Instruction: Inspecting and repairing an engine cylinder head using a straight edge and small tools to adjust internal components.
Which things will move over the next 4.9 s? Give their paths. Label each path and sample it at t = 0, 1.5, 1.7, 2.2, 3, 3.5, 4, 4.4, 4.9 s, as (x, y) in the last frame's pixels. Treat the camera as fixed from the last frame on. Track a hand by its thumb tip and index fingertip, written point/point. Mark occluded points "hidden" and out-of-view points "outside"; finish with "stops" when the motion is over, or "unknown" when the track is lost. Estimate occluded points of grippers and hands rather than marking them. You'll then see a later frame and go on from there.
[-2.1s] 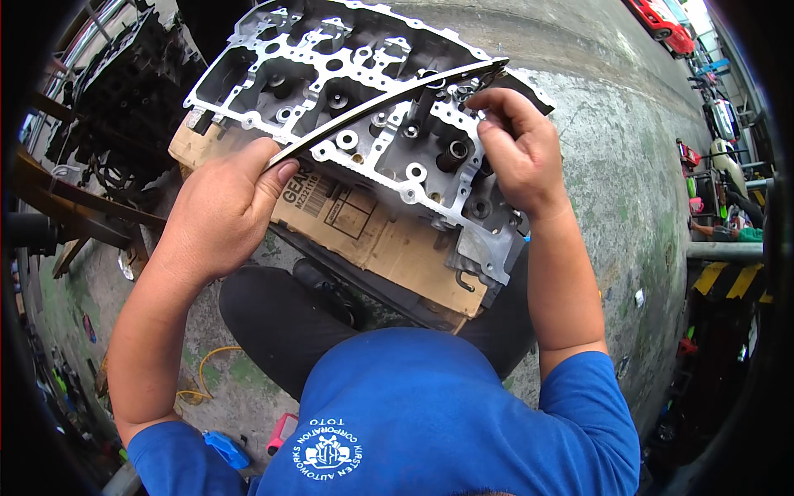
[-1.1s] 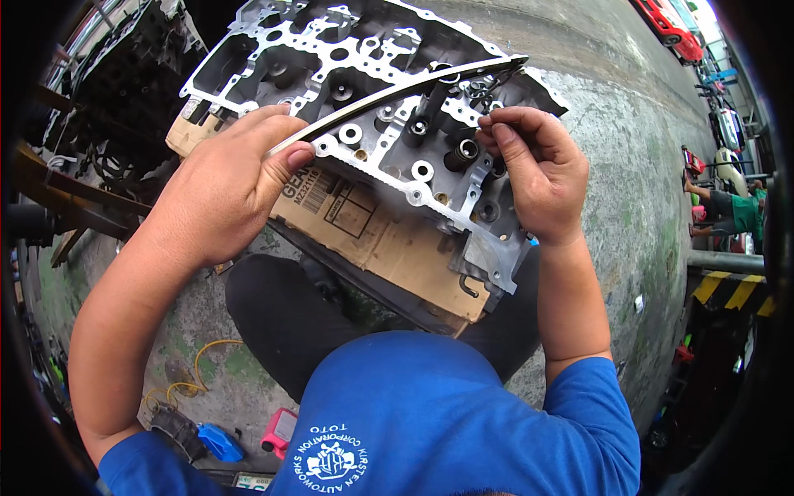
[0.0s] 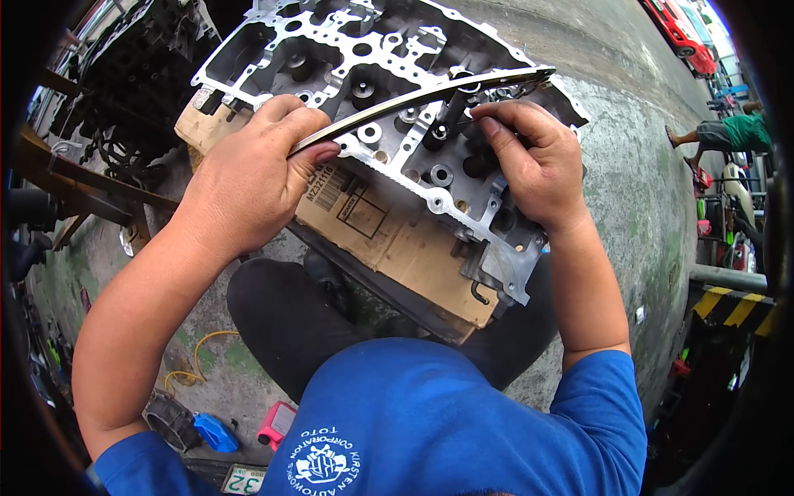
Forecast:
left hand: (321, 150)/(317, 124) (330, 153)/(327, 125) stops

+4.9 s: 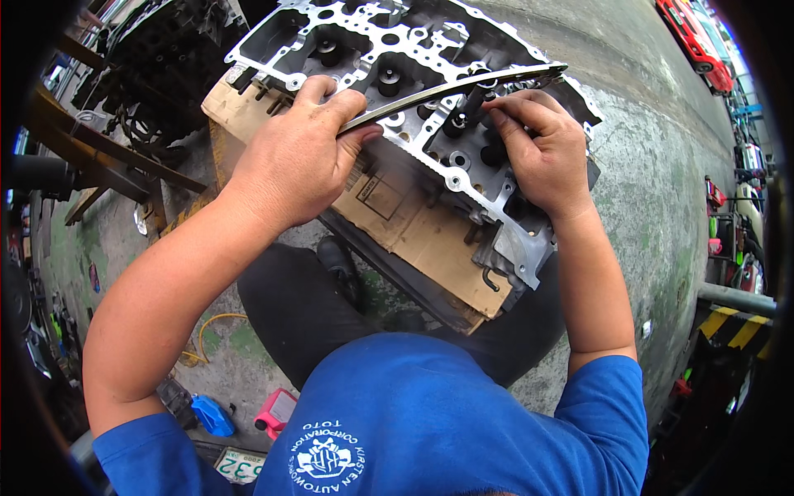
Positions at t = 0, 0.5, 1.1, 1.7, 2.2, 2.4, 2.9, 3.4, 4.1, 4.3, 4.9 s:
long metal lever bar with chain (valve spring compressor): (444, 89) (445, 90) (444, 87) (444, 86) (443, 88) (443, 89) (441, 87) (442, 83) (428, 68) (381, 30) (398, 78)
left hand: (359, 132)/(356, 109) (360, 132)/(355, 106) (361, 129)/(354, 105) (362, 127)/(354, 104) (361, 133)/(355, 106) (359, 131)/(356, 106) (358, 132)/(353, 109) (360, 123)/(355, 106) (313, 108)/(283, 106) (231, 30)/(192, 32) (220, 86)/(171, 80)

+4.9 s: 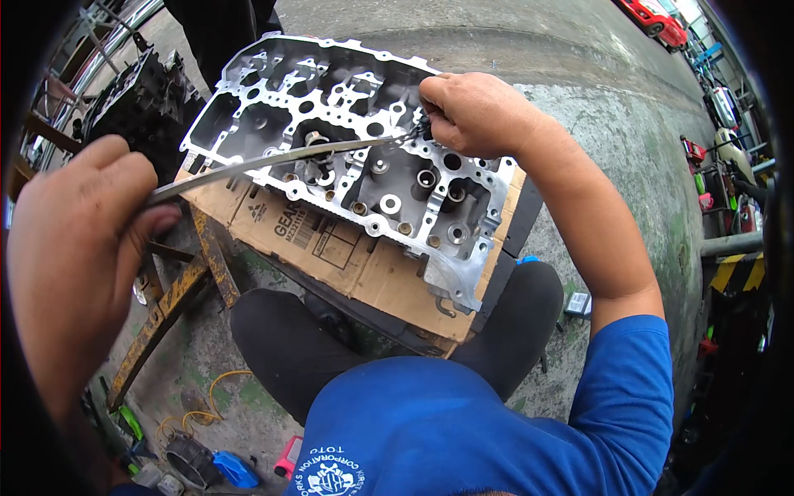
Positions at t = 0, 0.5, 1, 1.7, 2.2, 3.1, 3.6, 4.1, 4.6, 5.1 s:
long metal lever bar with chain (valve spring compressor): (292, 155) (271, 99) (269, 150) (317, 93) (292, 79) (317, 112) (342, 141) (371, 172) (374, 174) (232, 145)
left hand: (151, 209)/(118, 212) (122, 134)/(93, 149) (141, 192)/(114, 206) (201, 136)/(165, 176) (177, 122)/(149, 148) (198, 175)/(173, 194) (230, 197)/(204, 214) (246, 225)/(237, 220) (240, 223)/(236, 225) (208, 232)/(200, 190)
right hand: (440, 122)/(442, 111) (433, 143)/(443, 134) (445, 70)/(439, 64) (431, 103)/(425, 89) (424, 120)/(443, 96) (384, 153)/(384, 132) (394, 171)/(394, 156) (410, 187)/(397, 164) (489, 192)/(491, 158) (591, 274)/(590, 265)

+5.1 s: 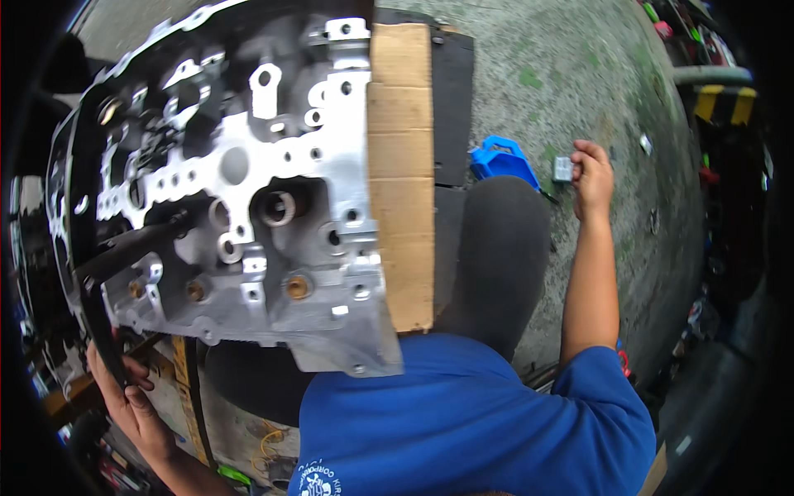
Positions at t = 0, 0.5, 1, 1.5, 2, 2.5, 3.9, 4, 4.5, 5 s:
long metal lever bar with chain (valve spring compressor): (89, 279) (59, 268) (82, 251) (87, 243) (88, 246) (115, 205) (134, 235) (127, 244) (96, 345) (96, 345)
slim silver magnetic pickup tool: hidden hidden hidden hidden hidden (624, 155) (254, 271) (270, 284) (318, 233) (400, 414)
left hand: (125, 386)/(104, 330) (98, 331)/(79, 297) (131, 352)/(116, 319) (106, 361)/(110, 310) (108, 361)/(111, 311) (119, 319)/(116, 286) (142, 378)/(111, 338) (140, 383)/(104, 343) (245, 454)/(185, 429) (306, 427)/(316, 415)
right hand: (580, 154)/(575, 141) (479, 237)/(483, 236) (428, 167)/(427, 167) (437, 172)/(438, 167) (463, 211)/(464, 201) (627, 163)/(629, 147) (258, 283)/(238, 275) (263, 280)/(242, 271) (333, 277)/(312, 203) (444, 416)/(420, 406)

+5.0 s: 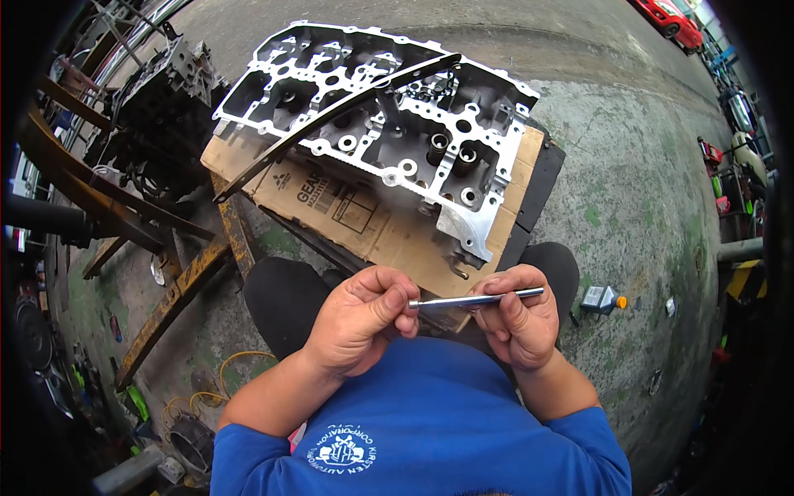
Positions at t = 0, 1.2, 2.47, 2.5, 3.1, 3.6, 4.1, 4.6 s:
long metal lever bar with chain (valve spring compressor): (330, 113) (330, 113) (341, 98) (341, 92) (382, 31) (352, 44) (340, 45) (342, 46)
slim silver magnetic pickup tool: (476, 299) (464, 279) stops
left hand: (395, 287)/(404, 287) (367, 303)/(369, 293) (260, 143)/(242, 136) (262, 135)/(244, 138) outside (225, 15)/(212, 13) (211, 20)/(200, 20) (222, 36)/(199, 44)
right hand: (508, 306)/(496, 290) (527, 199)/(521, 189) (515, 191)/(507, 176) (514, 177)/(504, 162) (418, 127)/(422, 122) (428, 126)/(434, 121) (429, 128)/(432, 123) (420, 114)/(432, 82)

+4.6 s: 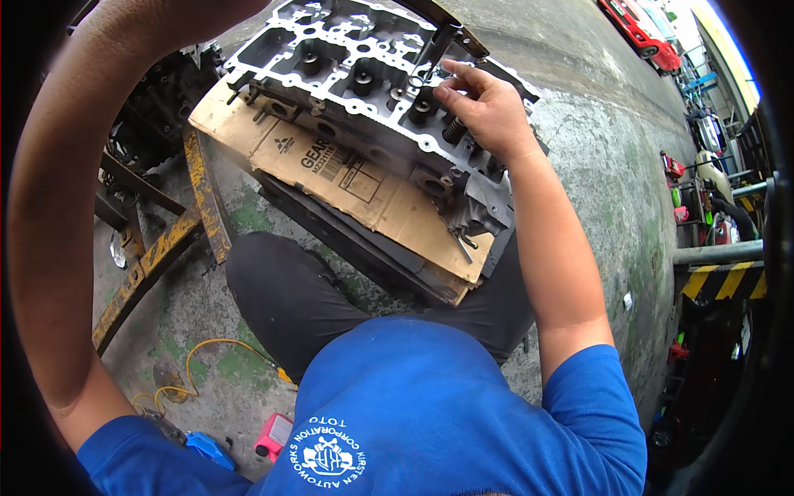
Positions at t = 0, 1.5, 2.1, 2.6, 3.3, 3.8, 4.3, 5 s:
long metal lever bar with chain (valve spring compressor): (428, 12) (379, 91) (388, 79) (386, 67) (423, 51) (420, 52) (425, 54) (365, 62)
left hand: outside (293, 143)/(290, 143) (305, 131)/(286, 151) (385, 98)/(394, 52) (449, 60)/(451, 41) (442, 62)/(449, 43) (439, 60)/(449, 41) (303, 115)/(292, 66)
right hand: (436, 94)/(446, 67) (424, 109)/(427, 84) (480, 84)/(483, 77) (472, 57)/(480, 54) (468, 56)/(473, 57) (460, 57)/(467, 67) (479, 50)/(477, 58) (461, 52)/(458, 47)

